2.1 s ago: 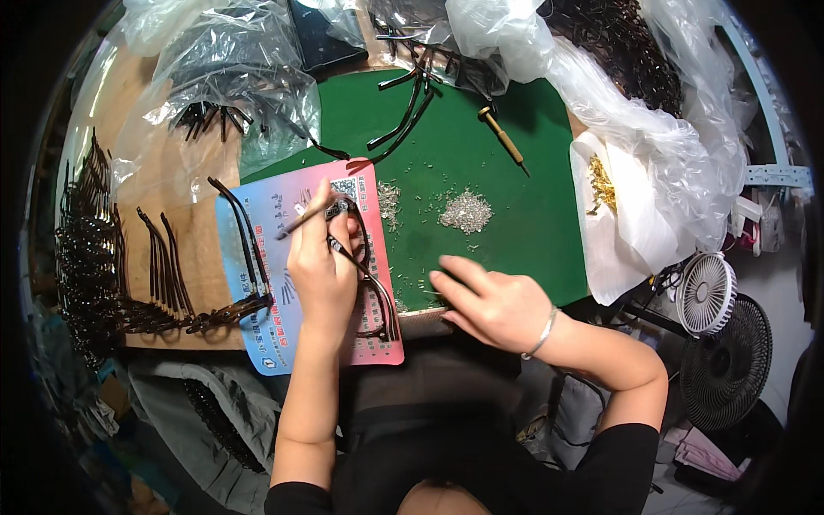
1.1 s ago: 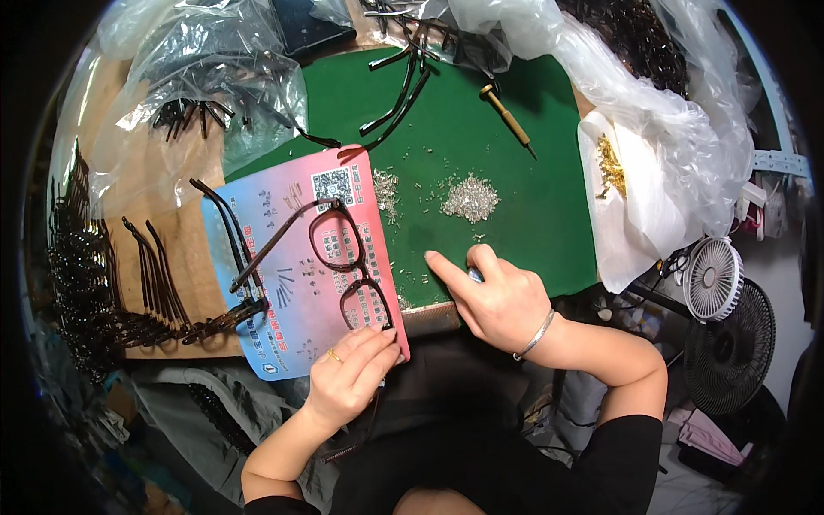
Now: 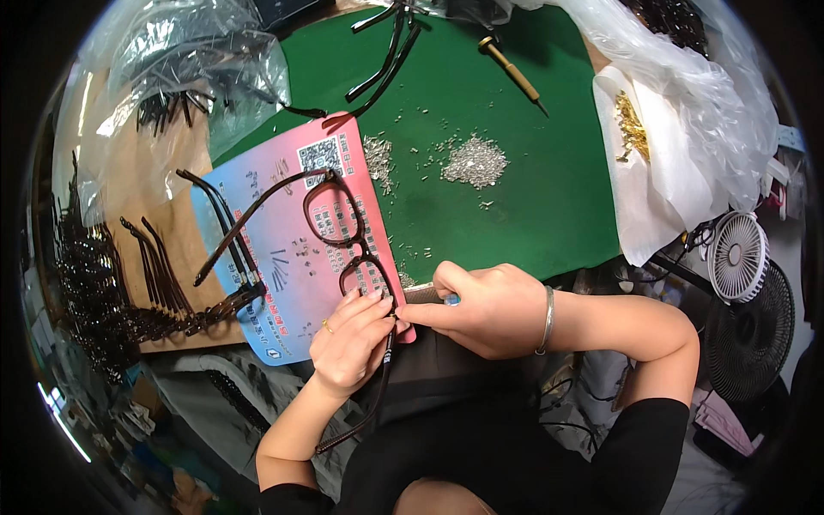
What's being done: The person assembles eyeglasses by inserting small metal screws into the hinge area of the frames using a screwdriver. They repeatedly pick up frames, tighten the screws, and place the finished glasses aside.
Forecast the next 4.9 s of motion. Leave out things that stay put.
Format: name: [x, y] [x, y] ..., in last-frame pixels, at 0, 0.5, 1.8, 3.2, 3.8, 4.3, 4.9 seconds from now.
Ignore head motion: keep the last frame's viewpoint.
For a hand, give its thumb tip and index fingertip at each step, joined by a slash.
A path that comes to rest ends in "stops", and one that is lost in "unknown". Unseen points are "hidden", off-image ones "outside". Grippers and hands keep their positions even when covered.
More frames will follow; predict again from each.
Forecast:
dark brown eyeglass frame with temple: [354, 250] [352, 249] [346, 244] hidden [237, 311] stops
green-handled screwdriver: [452, 300] [444, 304] [452, 252] [488, 248] [492, 245] [616, 154] [622, 270]
dark brown temple arm: [375, 402] [371, 397] [361, 373] hidden hidden hidden hidden
dark brown temple arm: hidden hidden hidden hidden [168, 134] [358, 299] [465, 310]
left hand: [393, 320]/[387, 316] [390, 317]/[385, 317] [389, 317]/[379, 317] [253, 258]/[229, 247] [179, 166]/[176, 153] [355, 303]/[344, 286] [456, 322]/[469, 294]
right hand: [446, 324]/[409, 312] [442, 318]/[406, 308] [462, 274]/[451, 243] [487, 265]/[479, 235] [486, 260]/[481, 234] [619, 163]/[623, 157] [575, 267]/[580, 259]

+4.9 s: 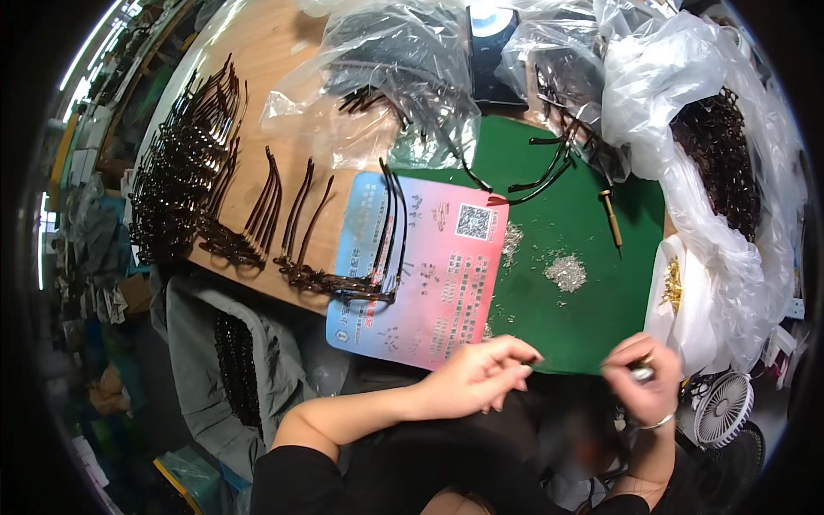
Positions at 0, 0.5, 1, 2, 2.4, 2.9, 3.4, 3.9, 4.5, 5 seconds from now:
green-handled screwdriver: [640, 371] [569, 360] [550, 365] [590, 331] [588, 329] [562, 350] [531, 372] [525, 365] [554, 335] [559, 335]
dark brown temple arm: [528, 364] [516, 373] [520, 396] [499, 326] [486, 329] [489, 326] [495, 327] [492, 325] hidden hidden
dark brown temple arm: [541, 188] [541, 188] [541, 188] [541, 188] [541, 188] [541, 188] [541, 188] [541, 188] [541, 188] [573, 155]
left hand: [520, 369]/[534, 355] [511, 377]/[523, 374] [512, 401]/[528, 393] [496, 333]/[507, 316] [485, 336]/[494, 319] [492, 333]/[498, 315] [493, 330]/[504, 312] [491, 328]/[500, 313] [553, 248]/[562, 225] [566, 168]/[557, 157]
right hand: [611, 361]/[616, 356] [540, 374]/[543, 365] [528, 394]/[523, 370] [573, 336]/[576, 307] [573, 337]/[573, 305] [517, 361]/[506, 333] [520, 343]/[500, 333] [512, 337]/[499, 329] [549, 348]/[555, 320] [557, 347]/[558, 325]

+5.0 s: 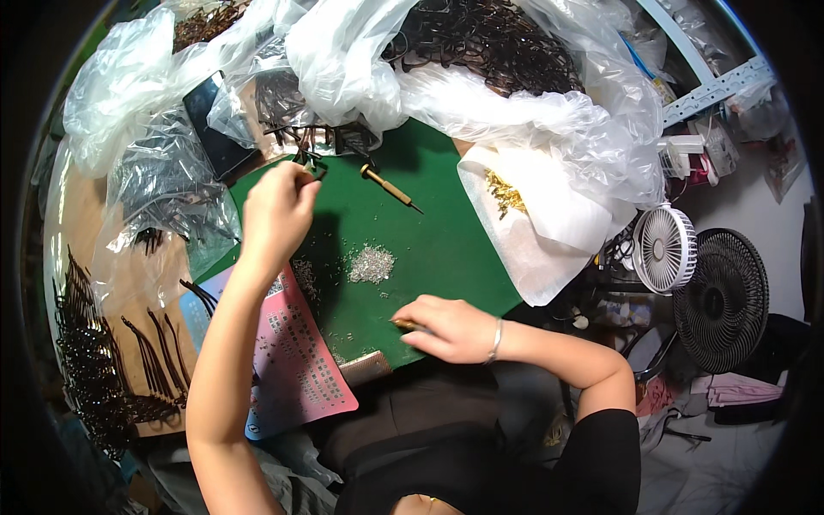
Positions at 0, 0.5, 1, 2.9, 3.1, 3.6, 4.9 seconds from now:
green-handled screwdriver: [407, 324] [508, 185] [497, 220] hidden hidden hidden [388, 314]
dark brown temple arm: [309, 170] [314, 377] [347, 368] [346, 362] [344, 372] [340, 358] [347, 358]
left hand: [307, 188]/[296, 184] [323, 377]/[322, 354] [346, 369]/[359, 356] [348, 363]/[350, 340] [343, 367]/[348, 347] [346, 359]/[344, 339] [342, 351]/[337, 320]
right hand: [411, 336]/[402, 316] [497, 191]/[508, 190] [474, 234]/[485, 233] [427, 323]/[400, 297] [424, 319]/[399, 296] [383, 367]/[361, 347] [394, 336]/[380, 308]

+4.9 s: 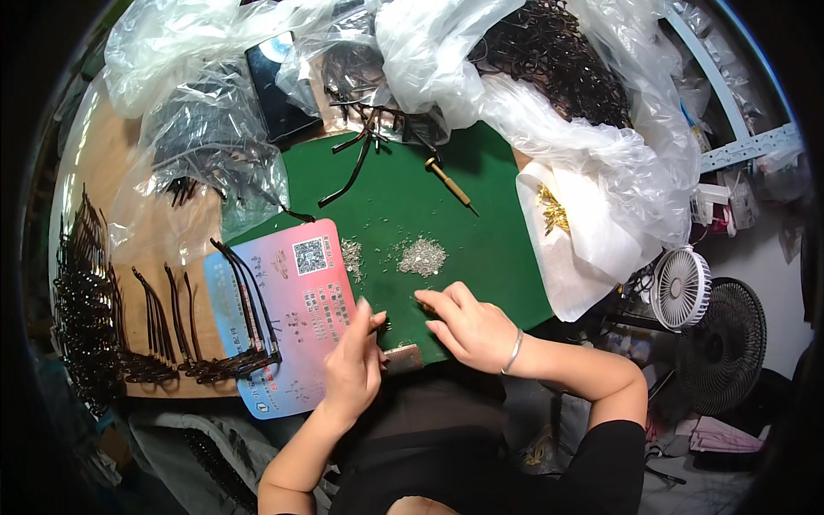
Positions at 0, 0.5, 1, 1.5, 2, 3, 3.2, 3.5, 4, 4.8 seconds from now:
green-handled screwdriver: [429, 309] [498, 206] [548, 124] [532, 157] [415, 383] [433, 339] [437, 331] [431, 333] [421, 342] [408, 337]
dark brown temple arm: hidden [321, 407] [329, 408] [327, 394] [326, 382] [350, 412] [350, 410] [351, 408] [332, 410] [340, 410]
dark brown temple arm: [381, 348] [359, 415] [358, 374] [348, 377] [277, 356] [322, 386] [320, 384] [320, 382] [301, 337] [303, 346]
dark brown eyeglass frame front: hidden hidden [547, 111] [515, 149] [390, 378] [371, 394] [371, 394] [371, 394] [361, 399] [363, 399]
left hand: [374, 340]/[377, 308] [313, 386]/[333, 331] [355, 355]/[359, 349] [322, 323]/[321, 320] [321, 326]/[319, 319] [350, 345]/[357, 334] [348, 345]/[358, 332] [352, 343]/[357, 332] stops
right hand: [431, 331]/[421, 302] [499, 176]/[511, 181] [537, 146]/[544, 145] [524, 163]/[535, 154] [419, 379]/[411, 372] [440, 347]/[421, 322] [433, 346]/[407, 326] [433, 347]/[400, 325] [409, 361]/[378, 343] [398, 360]/[372, 341]

